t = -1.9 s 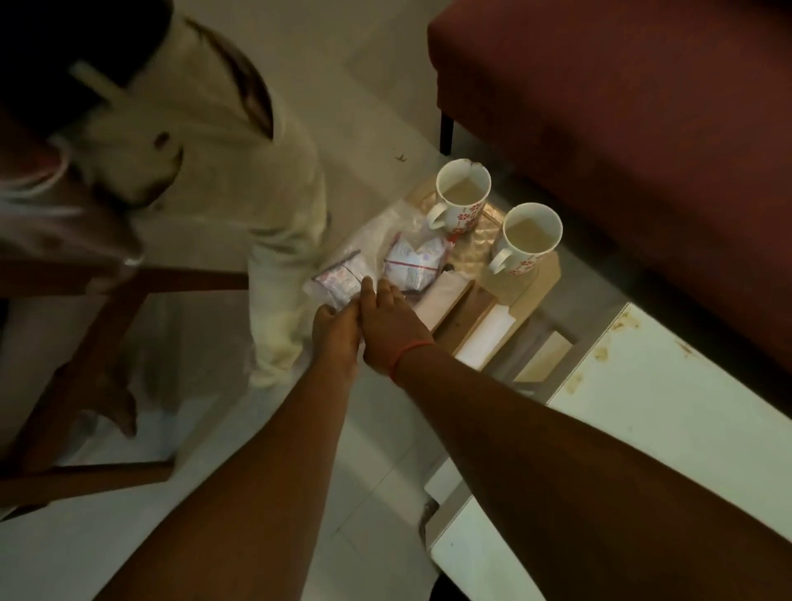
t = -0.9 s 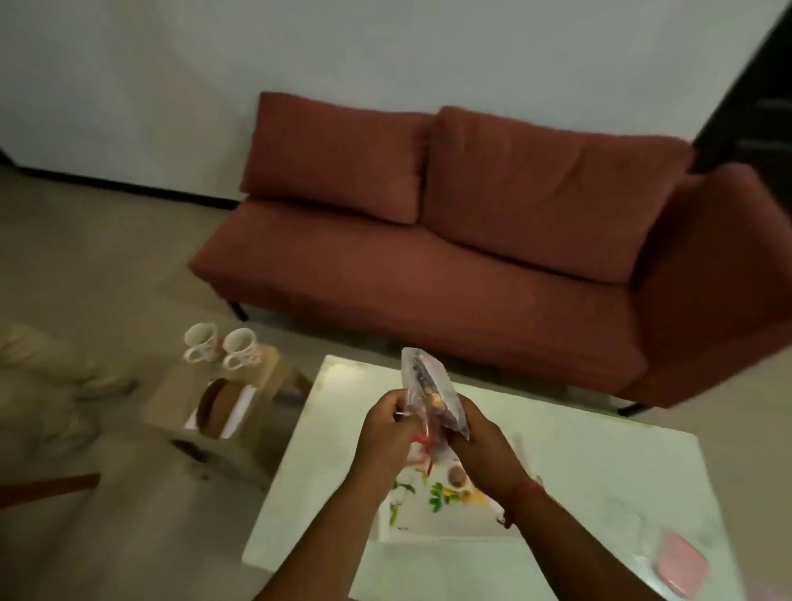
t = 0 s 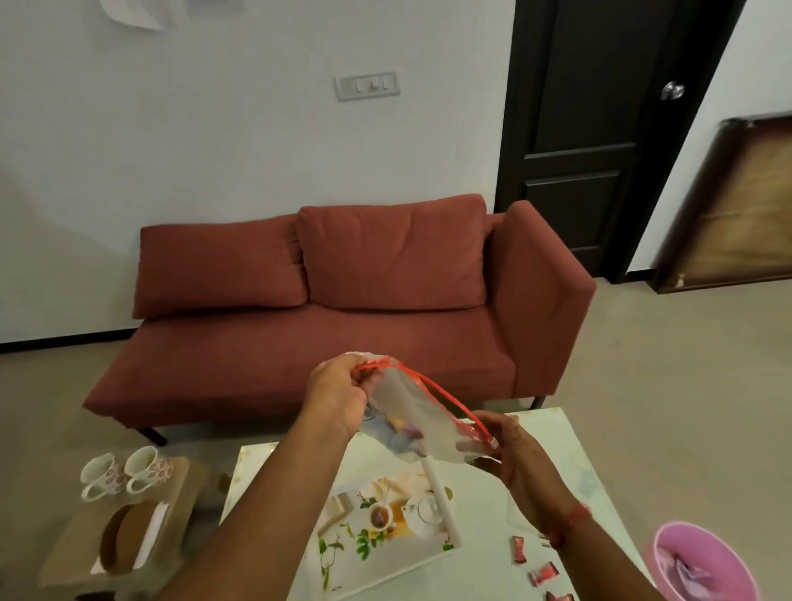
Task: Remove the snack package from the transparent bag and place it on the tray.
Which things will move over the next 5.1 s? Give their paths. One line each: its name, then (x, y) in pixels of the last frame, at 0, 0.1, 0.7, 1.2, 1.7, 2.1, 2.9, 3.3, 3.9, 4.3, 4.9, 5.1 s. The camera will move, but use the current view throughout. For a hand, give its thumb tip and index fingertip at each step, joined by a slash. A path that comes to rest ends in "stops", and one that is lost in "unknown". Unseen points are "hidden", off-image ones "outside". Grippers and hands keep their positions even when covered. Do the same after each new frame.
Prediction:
transparent zip bag with red seal: (415, 415) (401, 408) (351, 414) (377, 416) (386, 426) (376, 395) (405, 385) (398, 401) (354, 421) (359, 440) (353, 412) (351, 394)
left hand: (367, 363)/(366, 356) (350, 355)/(349, 349) (277, 357)/(279, 352) (334, 334)/(337, 323) (390, 352)/(391, 355) (340, 341)/(338, 345) (329, 359)/(336, 372) (381, 366)/(376, 369) (376, 338)/(362, 355) (376, 351)/(369, 364) (362, 321)/(358, 345) (334, 303)/(329, 327)
right hand: (500, 413)/(469, 419) (469, 429)/(456, 423) (421, 389)/(431, 392) (398, 363)/(400, 363) (414, 350)/(406, 351) (440, 331)/(433, 331) (462, 303)/(452, 301) (439, 308)/(429, 307) (378, 361)/(360, 333) (369, 371)/(357, 346) (367, 383)/(359, 350) (371, 399)/(360, 380)

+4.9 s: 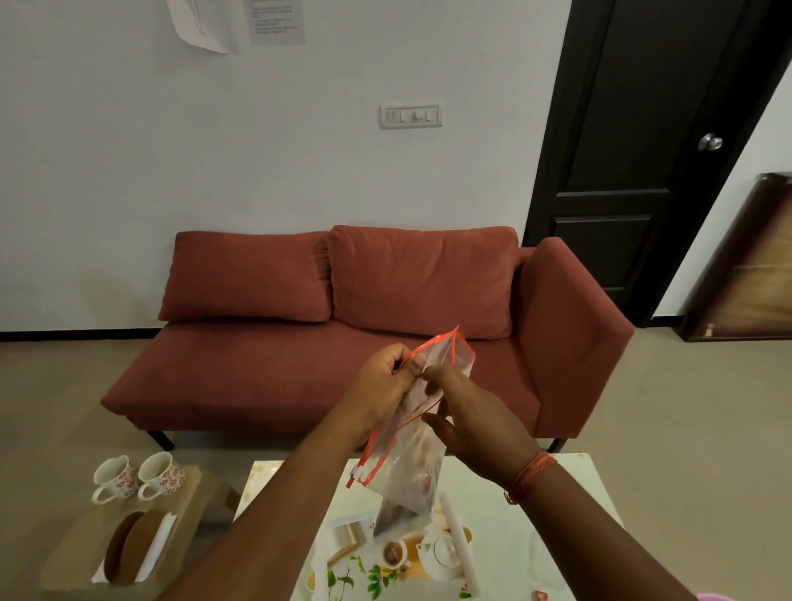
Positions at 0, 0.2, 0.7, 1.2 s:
transparent zip bag with red seal: (408, 446) (406, 427) (392, 445) (395, 464)
left hand: (423, 352)/(418, 377) (394, 330)/(388, 355) (404, 343)/(397, 362) (426, 340)/(412, 359)
right hand: (423, 417)/(418, 381) (426, 434)/(414, 412) (412, 387)/(390, 393) (392, 401)/(409, 410)

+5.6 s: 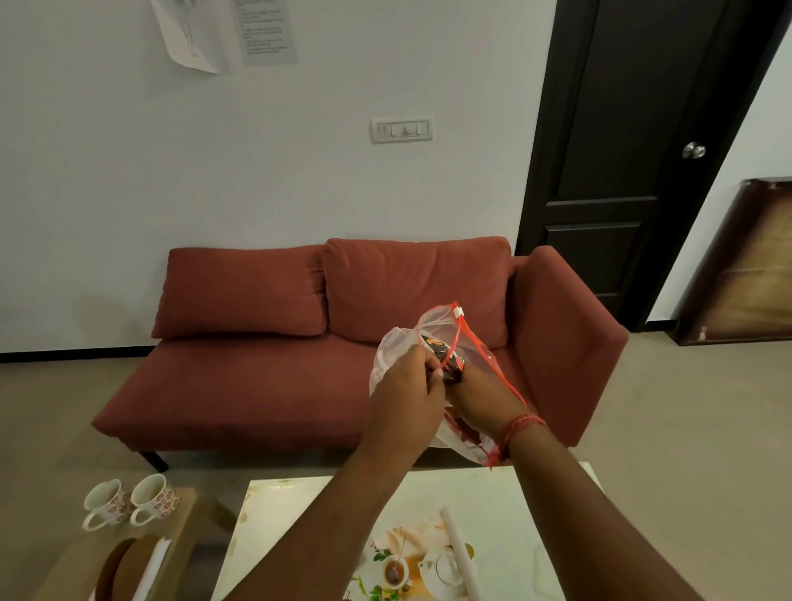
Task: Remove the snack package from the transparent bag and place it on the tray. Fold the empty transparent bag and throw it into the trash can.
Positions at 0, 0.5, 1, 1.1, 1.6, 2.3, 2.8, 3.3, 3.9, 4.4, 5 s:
transparent zip bag with red seal: (433, 372) (418, 411) (419, 409) (410, 410) (405, 439) (376, 506) (362, 588) (364, 545) (395, 480) (417, 464) (444, 411)
dark salted peanuts packet: (445, 359) (428, 377) (428, 373) (423, 372) (432, 369) (462, 442) (419, 546) (413, 554) stops
red and yellow snack packet: hidden (448, 435) (446, 439) (441, 440) (439, 425) (446, 486) (446, 537) (446, 574) stops
left hand: (436, 366)/(439, 368) (397, 348)/(398, 356) (396, 353)/(399, 364) (387, 349)/(390, 360) (384, 366)/(384, 381) (345, 470)/(348, 478) (338, 548)/(346, 553) (356, 517)/(363, 520) (409, 424)/(413, 416) (403, 399)/(400, 404) (346, 368)/(357, 366)
right hand: (445, 384)/(442, 384) (422, 399)/(408, 384) (429, 398)/(419, 360) (426, 405)/(413, 365) (438, 406)/(426, 372) (448, 455)/(444, 457) (428, 566)/(437, 550) (395, 488)/(388, 467) (416, 426)/(408, 425) (468, 397)/(461, 396) (542, 345)/(529, 350)

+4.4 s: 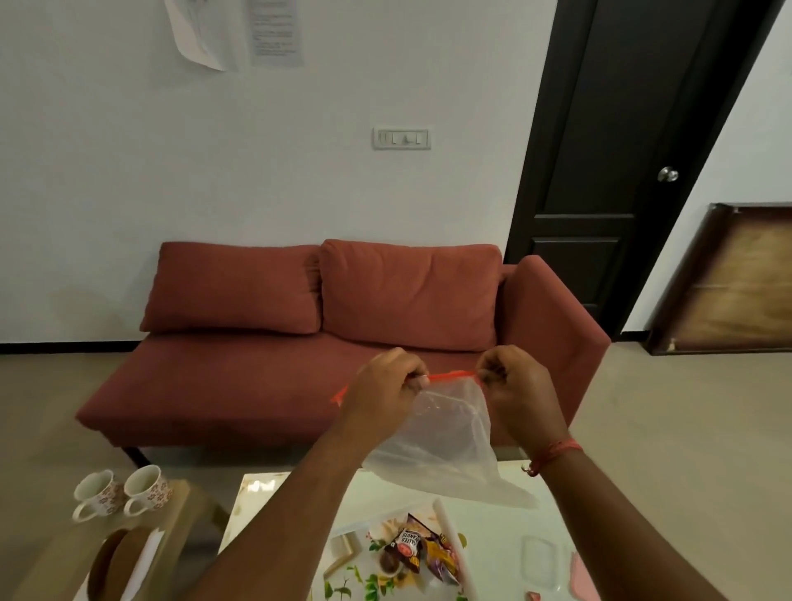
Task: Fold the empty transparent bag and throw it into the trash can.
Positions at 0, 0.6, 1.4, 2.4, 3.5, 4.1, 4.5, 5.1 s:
transparent zip bag with red seal: (439, 436) (467, 388) (458, 392) (420, 352) (539, 397) (728, 522) outside outside
left hand: (427, 378)/(424, 383) (378, 348)/(383, 348) (418, 353)/(398, 330) (371, 319)/(372, 318) (530, 401)/(557, 418) (708, 512)/(711, 531) (758, 595)/outside outside
right hand: (484, 378)/(480, 376) (553, 332)/(542, 335) (493, 386)/(490, 359) (476, 328)/(477, 331) (527, 451)/(539, 404) (723, 555)/(732, 527) outside/(740, 597) outside

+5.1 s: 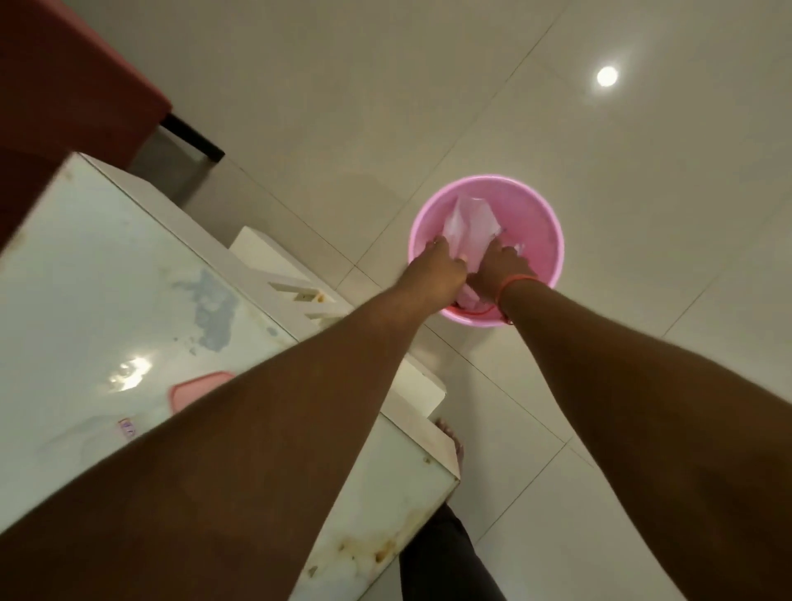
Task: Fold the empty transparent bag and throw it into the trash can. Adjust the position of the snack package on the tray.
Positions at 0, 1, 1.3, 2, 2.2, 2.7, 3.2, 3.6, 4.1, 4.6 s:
transparent zip bag with red seal: (471, 235) (341, 374) (341, 374) hidden hidden hidden hidden hidden hidden hidden
left hand: (459, 256)/(447, 235) outside outside outside outside outside outside outside outside outside
right hand: (462, 274)/(497, 235) outside outside outside outside outside outside outside outside outside

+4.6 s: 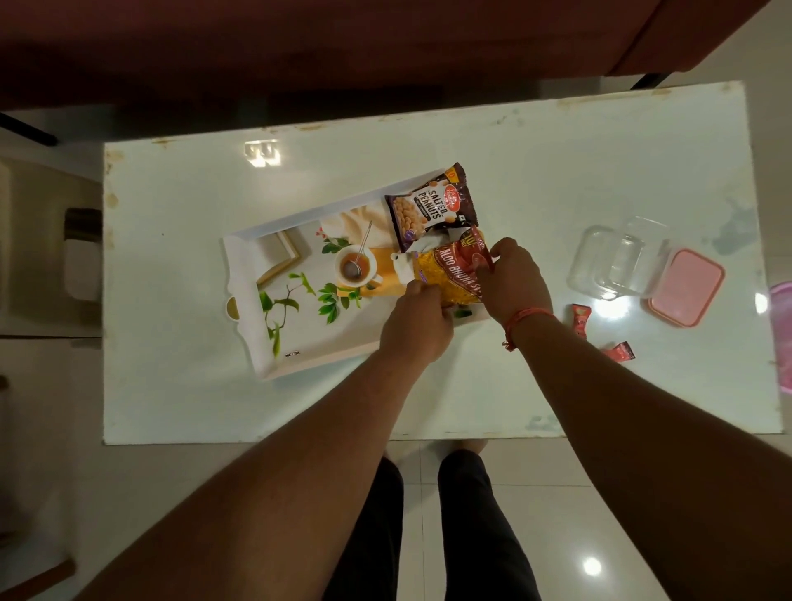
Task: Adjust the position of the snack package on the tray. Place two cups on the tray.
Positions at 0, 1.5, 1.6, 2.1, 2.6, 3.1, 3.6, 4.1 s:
white mug with red flowers: outside outside outside outside outside (164, 120) (363, 195) (367, 223)
white mug with red flowers: outside outside outside outside outside (210, 179) (367, 279) (365, 289)
left hand: (447, 308)/(439, 297) outside outside outside outside (84, 148)/(64, 80) (337, 225)/(356, 163) (348, 250)/(373, 195)
right hand: (479, 258)/(492, 256) outside outside outside outside (176, 214)/(143, 150) (355, 309)/(339, 253) (351, 314)/(342, 254)

